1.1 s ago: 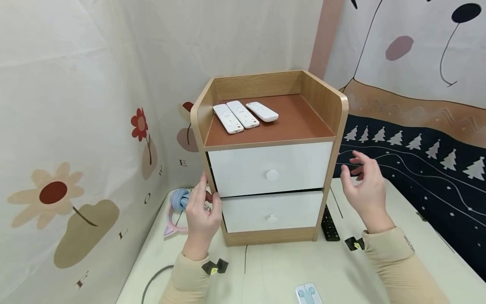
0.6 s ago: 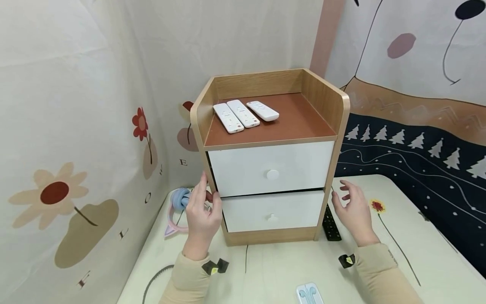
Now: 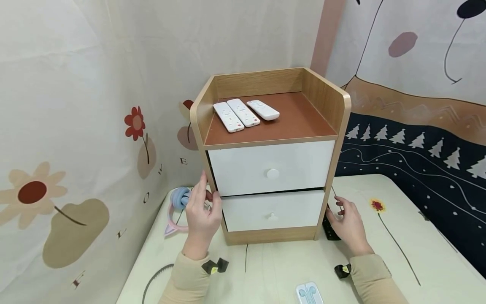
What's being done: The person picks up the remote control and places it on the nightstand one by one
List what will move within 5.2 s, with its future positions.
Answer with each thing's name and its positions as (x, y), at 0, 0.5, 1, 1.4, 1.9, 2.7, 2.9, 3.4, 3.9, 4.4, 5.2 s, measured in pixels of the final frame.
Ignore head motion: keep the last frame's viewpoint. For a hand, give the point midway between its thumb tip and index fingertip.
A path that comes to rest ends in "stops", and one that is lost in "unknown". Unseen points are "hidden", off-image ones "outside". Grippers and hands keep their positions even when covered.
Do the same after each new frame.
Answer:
black remote control: (328, 224) (329, 221) (329, 217) (328, 216) (329, 214) (333, 204) (336, 197) (350, 164) (370, 126) (371, 109) (304, 114)
right hand: (327, 205) (324, 211) (321, 217) (320, 220) (323, 219) (327, 212) (329, 205) (344, 171) (367, 140) (370, 128) (306, 129)

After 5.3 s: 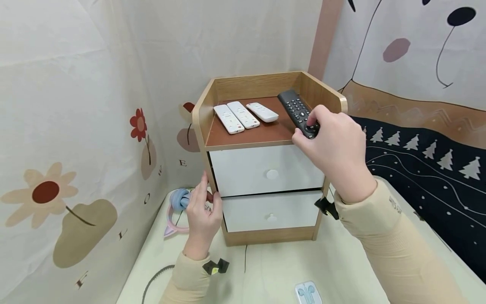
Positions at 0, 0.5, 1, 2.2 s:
black remote control: (298, 114) (290, 116) (284, 114) (277, 109)
right hand: (299, 128) (291, 126) (285, 121) (275, 115)

